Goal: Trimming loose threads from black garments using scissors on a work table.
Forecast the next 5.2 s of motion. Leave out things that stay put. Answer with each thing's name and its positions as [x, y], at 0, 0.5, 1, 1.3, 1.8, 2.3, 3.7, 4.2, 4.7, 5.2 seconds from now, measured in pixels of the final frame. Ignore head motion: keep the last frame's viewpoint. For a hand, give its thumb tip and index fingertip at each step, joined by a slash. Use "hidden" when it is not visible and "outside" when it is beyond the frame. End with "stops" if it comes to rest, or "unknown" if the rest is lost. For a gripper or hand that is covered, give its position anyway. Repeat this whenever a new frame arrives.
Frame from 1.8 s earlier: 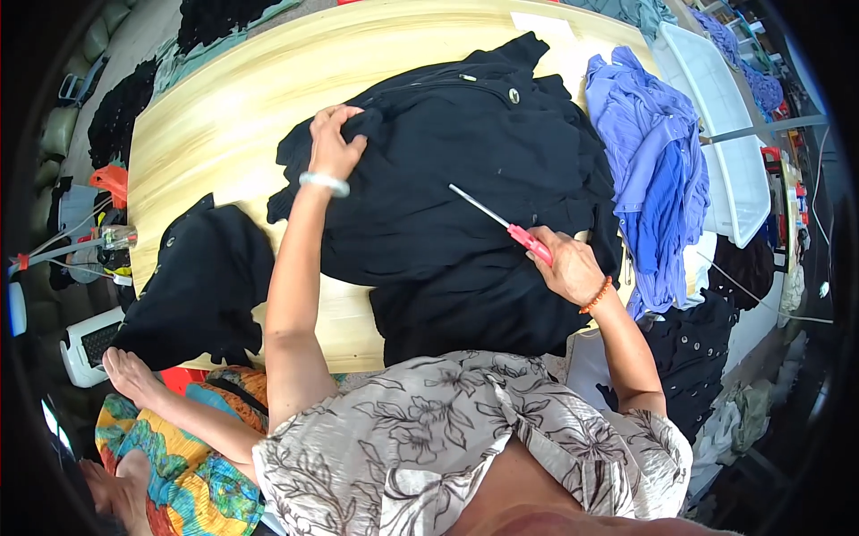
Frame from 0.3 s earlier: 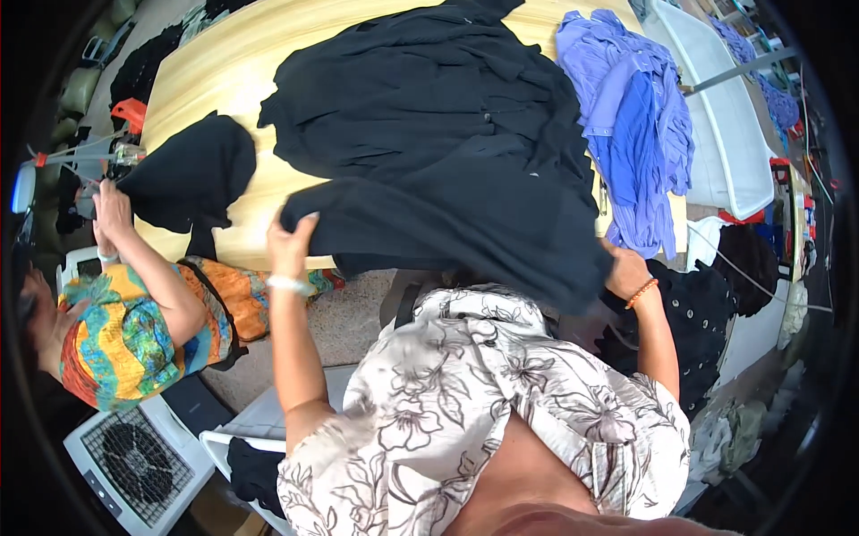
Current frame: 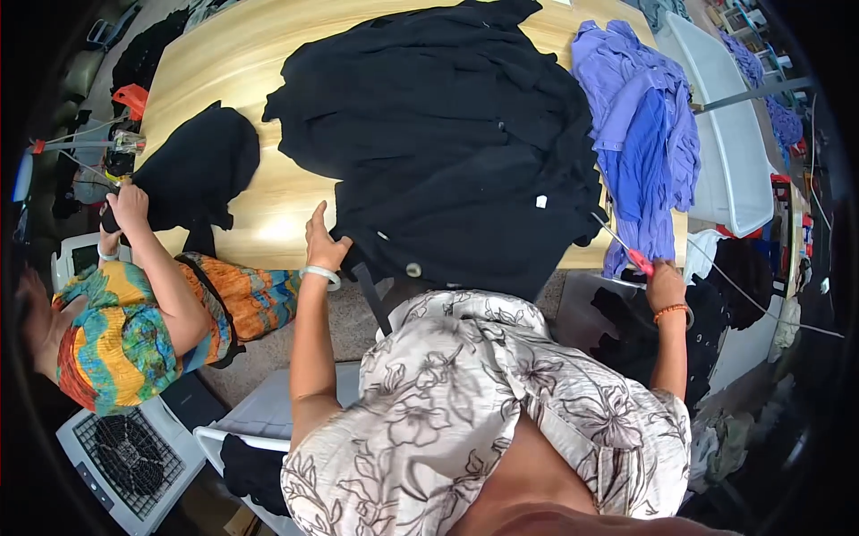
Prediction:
red air blow gun with metal nozzle: [639, 261] [595, 132] [473, 36] [515, 53] outside [552, 28] [504, 136] [493, 148] [473, 154] [472, 156]
black buttoned cardigan: [423, 94] [423, 94] [423, 94] [417, 91] [403, 85] [429, 89] [424, 84] stops
left hand: [341, 235]/[321, 201] [317, 234]/[322, 225] [314, 73]/[298, 64] [299, 85]/[299, 75] [391, 154]/[400, 141] [389, 127]/[389, 111] [371, 127]/[373, 122] stops
right hand: [656, 269]/[655, 263] [582, 149]/[594, 146] [485, 57]/[487, 48] [518, 74]/[517, 66] [422, 24]/[458, 18] [540, 49]/[542, 38] [506, 152]/[515, 141] [498, 161]/[505, 150] [480, 167]/[487, 154] [479, 166]/[485, 154]

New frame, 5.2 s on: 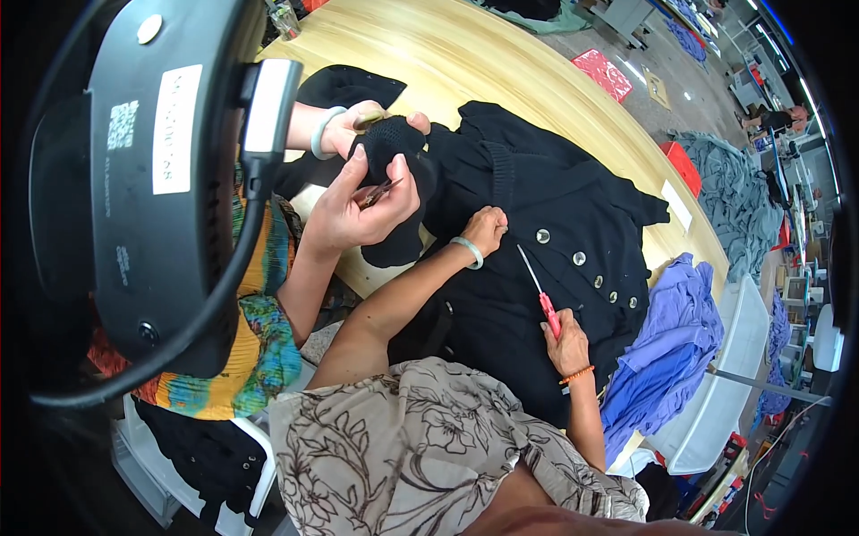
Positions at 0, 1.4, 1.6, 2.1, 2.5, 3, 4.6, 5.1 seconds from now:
left hand: [499, 225]/[502, 223] [508, 205]/[511, 199] [508, 205]/[512, 199] [513, 210]/[513, 203] [506, 212]/[508, 206] [502, 219]/[503, 213] stops

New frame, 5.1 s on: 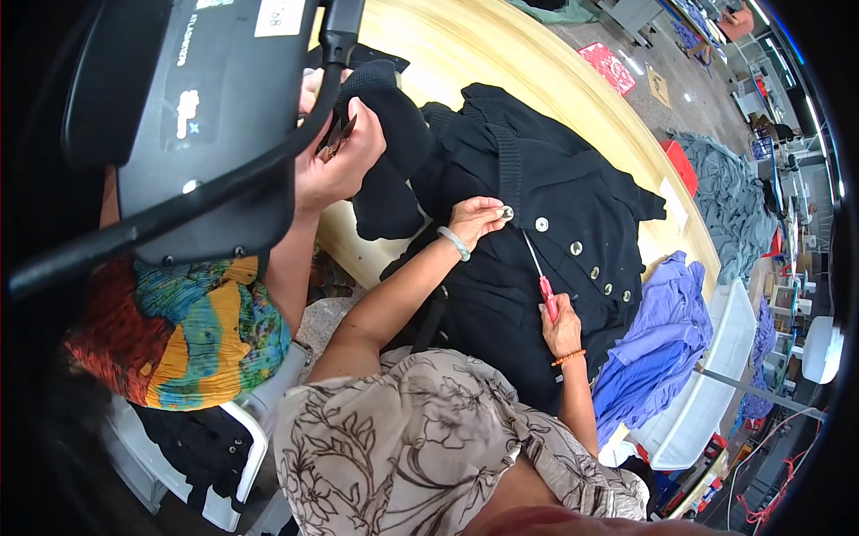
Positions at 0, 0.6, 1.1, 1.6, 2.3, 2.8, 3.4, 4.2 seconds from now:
red air blow gun with metal nozzle: [547, 296] [547, 297] [546, 294] [538, 293] [564, 313] [549, 311] [570, 340] [582, 347]
black buttoned cardigan: [553, 212] [553, 214] [553, 218] [551, 220] [552, 222] [549, 224] [558, 233] [564, 239]
left hand: [500, 210]/[501, 204] [499, 212]/[501, 206] [498, 210]/[502, 200] [485, 216]/[489, 215] [525, 228]/[527, 223] [508, 226]/[511, 228] [549, 250]/[554, 241] [576, 271]/[591, 261]

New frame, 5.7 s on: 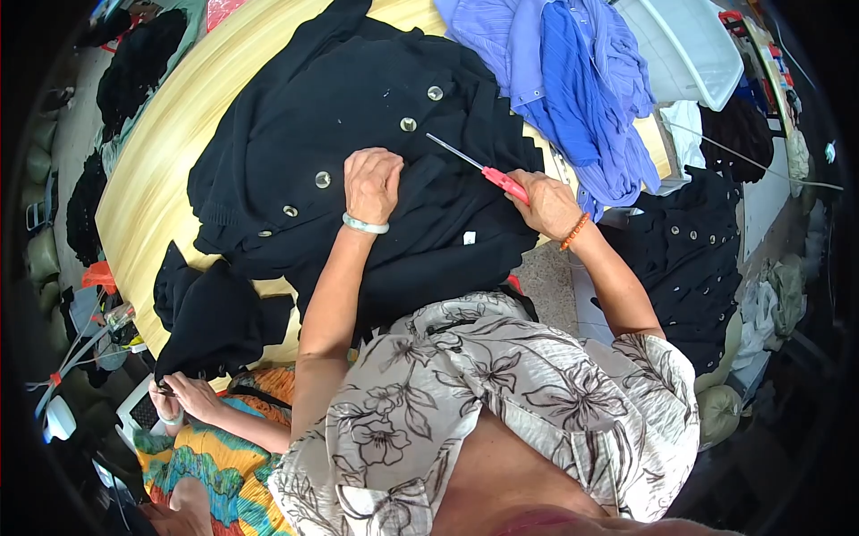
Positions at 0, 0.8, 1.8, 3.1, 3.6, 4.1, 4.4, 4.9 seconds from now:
red air blow gun with metal nozzle: [503, 182] [529, 172] [537, 168] [495, 155] [501, 155] [338, 178] [355, 156] [480, 14]
black buttoned cardigan: [349, 137] [330, 143] [342, 139] [378, 212] stops
black buttoned cardigan: hidden hidden hidden [304, 133] [304, 133] [305, 139] [277, 151] [322, 125]
left hand: [399, 165]/[399, 162] [426, 128]/[422, 114] [446, 111]/[444, 104] [292, 232]/[259, 186] [250, 233]/[207, 235] [262, 249]/[254, 249] [229, 265]/[228, 255] [224, 208]/[217, 202]
right hand: [511, 194]/[513, 180] [529, 184]/[528, 171] [538, 183]/[544, 172] [502, 164]/[497, 145] [495, 161]/[492, 144] [363, 196]/[331, 153] [380, 167]/[345, 141] [497, 48]/outside

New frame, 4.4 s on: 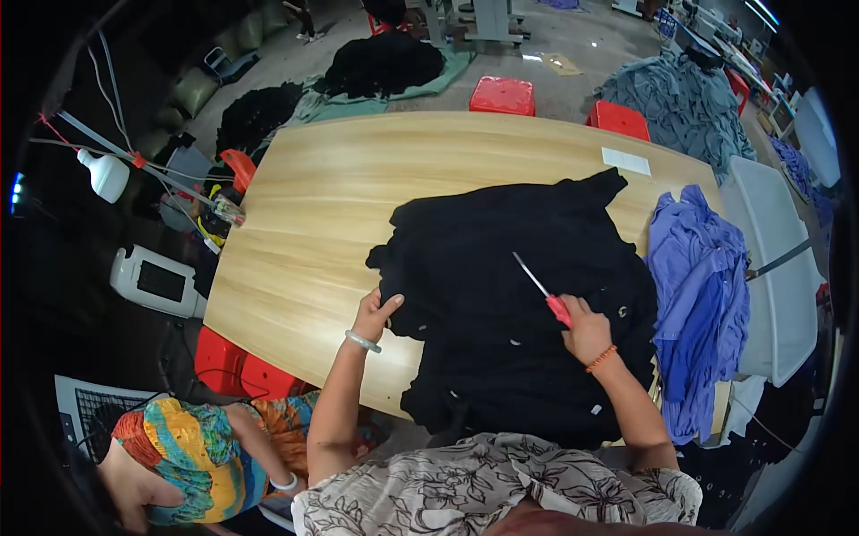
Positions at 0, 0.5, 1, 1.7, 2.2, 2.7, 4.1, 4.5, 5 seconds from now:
red air blow gun with metal nozzle: [560, 310] [686, 269] [608, 357] [533, 355] [541, 353] [540, 364] [600, 374] [597, 387] [617, 386]
black buttoned cardigan: [490, 255] [528, 263] [522, 273] [519, 271] [518, 275] [521, 279] [543, 275] [513, 273] [516, 263]
left hand: [401, 298]/[403, 290] [453, 262]/[447, 252] [467, 311]/[451, 282] [455, 290]/[451, 270] [473, 301]/[463, 284] [468, 303]/[463, 300] [530, 320]/[528, 301] [552, 322]/[553, 320] [576, 313]/[574, 307]
right hand: [567, 329]/[564, 296] [680, 296]/[689, 258] [606, 364]/[609, 343] [534, 367]/[543, 350] [542, 365]/[549, 349] [541, 375]/[551, 362] [594, 381]/[602, 371] [594, 395]/[602, 384] [614, 395]/[622, 386]

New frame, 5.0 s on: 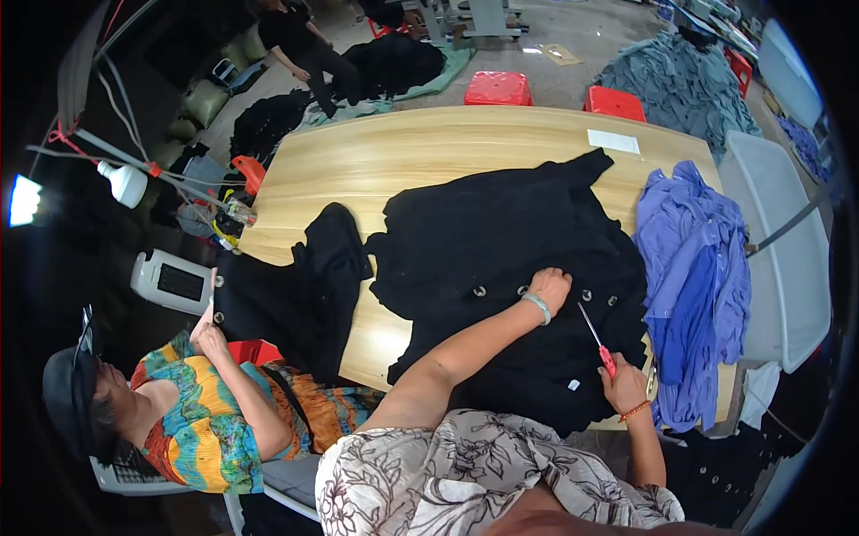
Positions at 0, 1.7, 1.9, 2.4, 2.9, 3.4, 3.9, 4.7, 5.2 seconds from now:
red air blow gun with metal nozzle: [607, 360] [624, 383] [635, 372] [616, 331] [585, 246] [748, 145] [504, 203] [513, 303] [604, 332]
black buttoned cardigan: [507, 244] [518, 254] [518, 243] [508, 261] [505, 253] [653, 310] [521, 286] [563, 283] [556, 292]
left hand: [564, 288]/[563, 282] [606, 313]/[602, 310] [607, 308]/[604, 306] [463, 269]/[454, 260] [517, 306]/[505, 263] [639, 328]/[657, 308] [461, 300]/[452, 290] [492, 329]/[495, 311] [389, 249]/[393, 246]
right hand: [604, 370]/[612, 361] [617, 393]/[630, 386] [627, 381]/[639, 373] [599, 336]/[616, 342] [567, 295]/[578, 271] [721, 190]/[734, 169] [506, 251]/[524, 218] [508, 343]/[528, 328] [602, 366]/[613, 356]

